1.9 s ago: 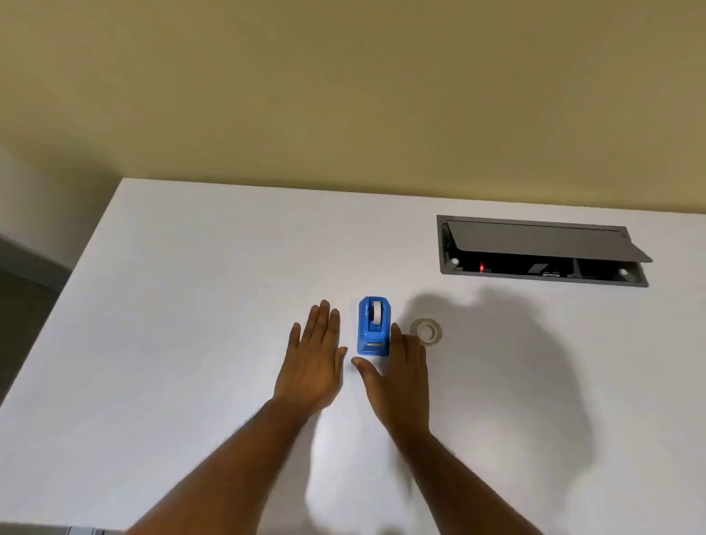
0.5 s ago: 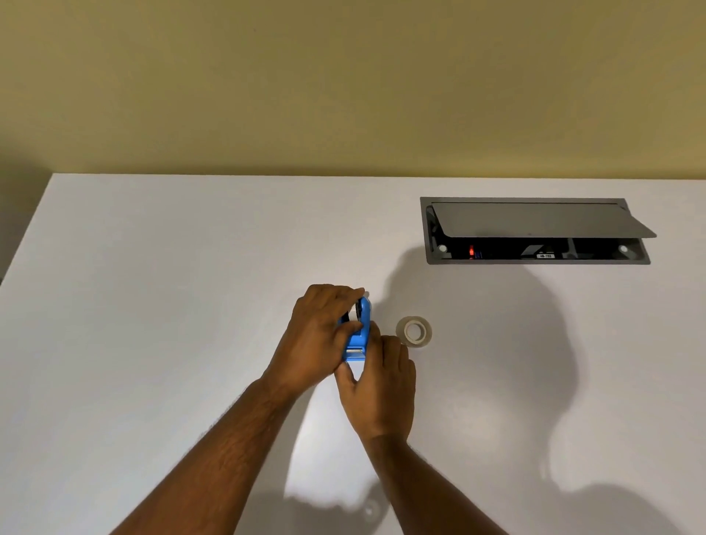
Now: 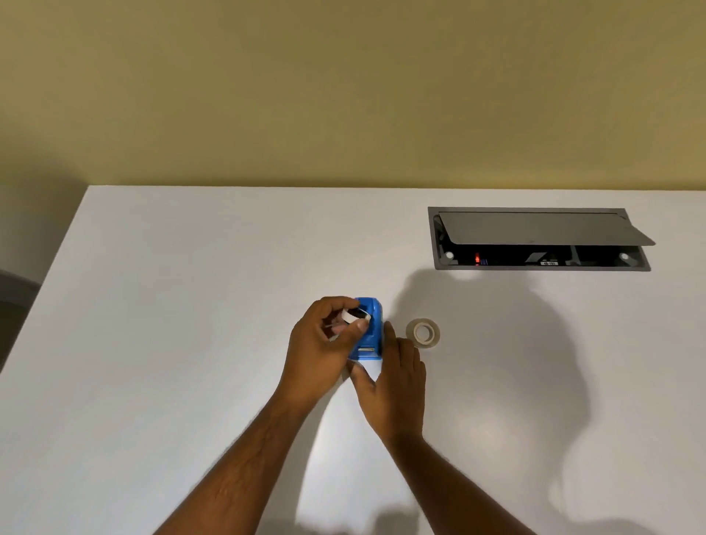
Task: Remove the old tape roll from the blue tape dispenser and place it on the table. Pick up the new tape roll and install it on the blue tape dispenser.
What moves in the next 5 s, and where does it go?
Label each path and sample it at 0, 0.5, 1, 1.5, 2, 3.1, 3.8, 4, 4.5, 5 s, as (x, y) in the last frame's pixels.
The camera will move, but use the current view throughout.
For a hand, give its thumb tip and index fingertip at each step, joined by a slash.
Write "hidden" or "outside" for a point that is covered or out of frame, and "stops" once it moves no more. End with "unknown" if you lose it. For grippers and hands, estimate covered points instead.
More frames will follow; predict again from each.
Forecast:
thin white tape roll: (350, 317) (355, 329) (341, 343) (301, 330) (292, 326) (285, 329) stops
black tape spindle: (357, 313) (353, 338) (350, 343) (362, 349) (364, 350) (356, 349) (350, 349) (350, 348) (348, 344) (357, 336)
beige translucent tape roll: (422, 332) (422, 332) (422, 332) (422, 332) (422, 332) (422, 332) (423, 333) (422, 333) (414, 343) (377, 341)
left hand: (360, 322)/(360, 305) (341, 331)/(350, 331) (335, 337)/(338, 351) (313, 333)/(290, 311) (299, 338)/(285, 306) (342, 355)/(354, 338) (338, 352)/(352, 338) (336, 350)/(351, 337) (336, 344)/(350, 329) (343, 336)/(356, 320)
right hand: (349, 358)/(386, 328) (349, 352)/(363, 332) (353, 351)/(354, 339) (362, 357)/(366, 347) (366, 359)/(368, 348) (364, 358)/(363, 345) (417, 351)/(431, 316) (416, 349)/(424, 319) (402, 365)/(413, 325) (370, 360)/(377, 325)

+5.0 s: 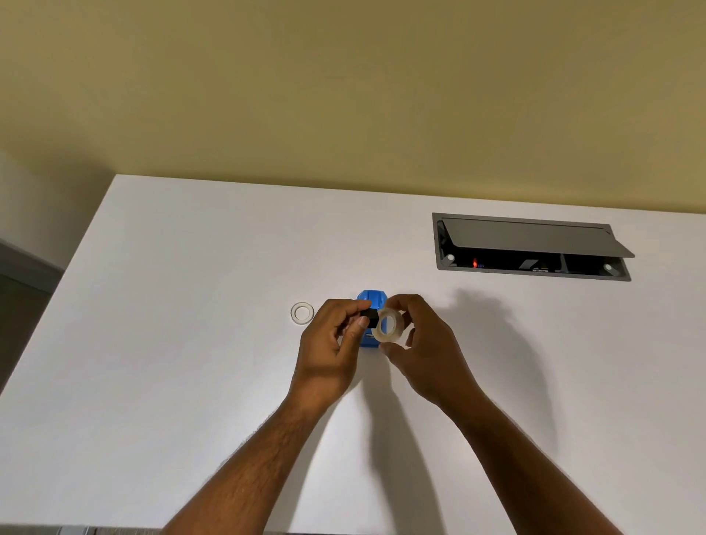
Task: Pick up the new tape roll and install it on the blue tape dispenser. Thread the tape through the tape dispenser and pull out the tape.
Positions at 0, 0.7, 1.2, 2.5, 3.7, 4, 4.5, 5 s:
black tape spindle: (370, 319) (365, 322) hidden (371, 301) (367, 303) (374, 300) stops
beige translucent tape roll: (387, 324) (374, 320) (372, 322) (375, 301) stops
left hand: (358, 317)/(369, 305) (356, 317)/(365, 304) (359, 319)/(363, 306) (356, 308)/(356, 291) (359, 304)/(374, 291) (358, 309)/(369, 288) stops
right hand: (380, 342)/(388, 311) (366, 337)/(368, 295) (363, 337)/(367, 302) (373, 311)/(375, 284) (381, 302)/(379, 289) (388, 309)/(380, 297) (376, 306)/(377, 307) (381, 313)/(381, 309)

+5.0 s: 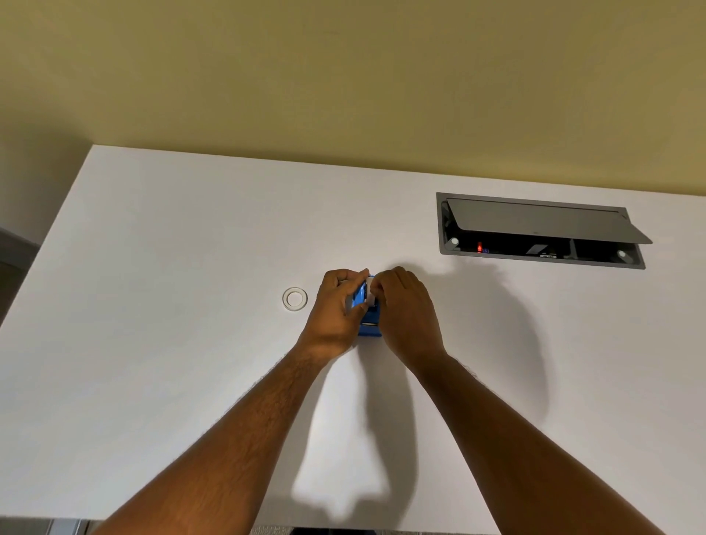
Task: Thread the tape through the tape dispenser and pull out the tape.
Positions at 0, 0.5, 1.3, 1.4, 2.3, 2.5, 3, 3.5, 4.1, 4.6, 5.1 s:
left hand: (366, 299)/(366, 272) (365, 293)/(372, 273) (368, 288)/(371, 273) (367, 286)/(370, 272) (353, 291)/(363, 270) stops
right hand: (380, 300)/(379, 296) (384, 290)/(373, 287) (378, 291)/(374, 285) (378, 289)/(375, 285) (384, 298)/(380, 305) (380, 306)/(378, 312) (381, 322)/(377, 318) (378, 323)/(375, 329) (370, 313)/(373, 320) (367, 327)/(371, 330) (368, 335)/(367, 340)

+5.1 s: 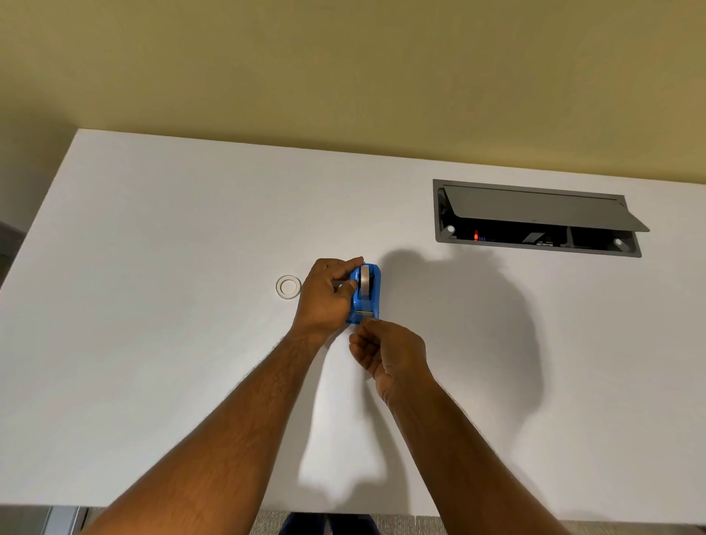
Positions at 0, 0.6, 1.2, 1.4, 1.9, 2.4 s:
right hand: (362, 323)/(361, 328) (362, 321)/(362, 323) (364, 317)/(362, 322) (364, 316)/(363, 323) (366, 316)/(378, 335) (366, 322)/(383, 334)

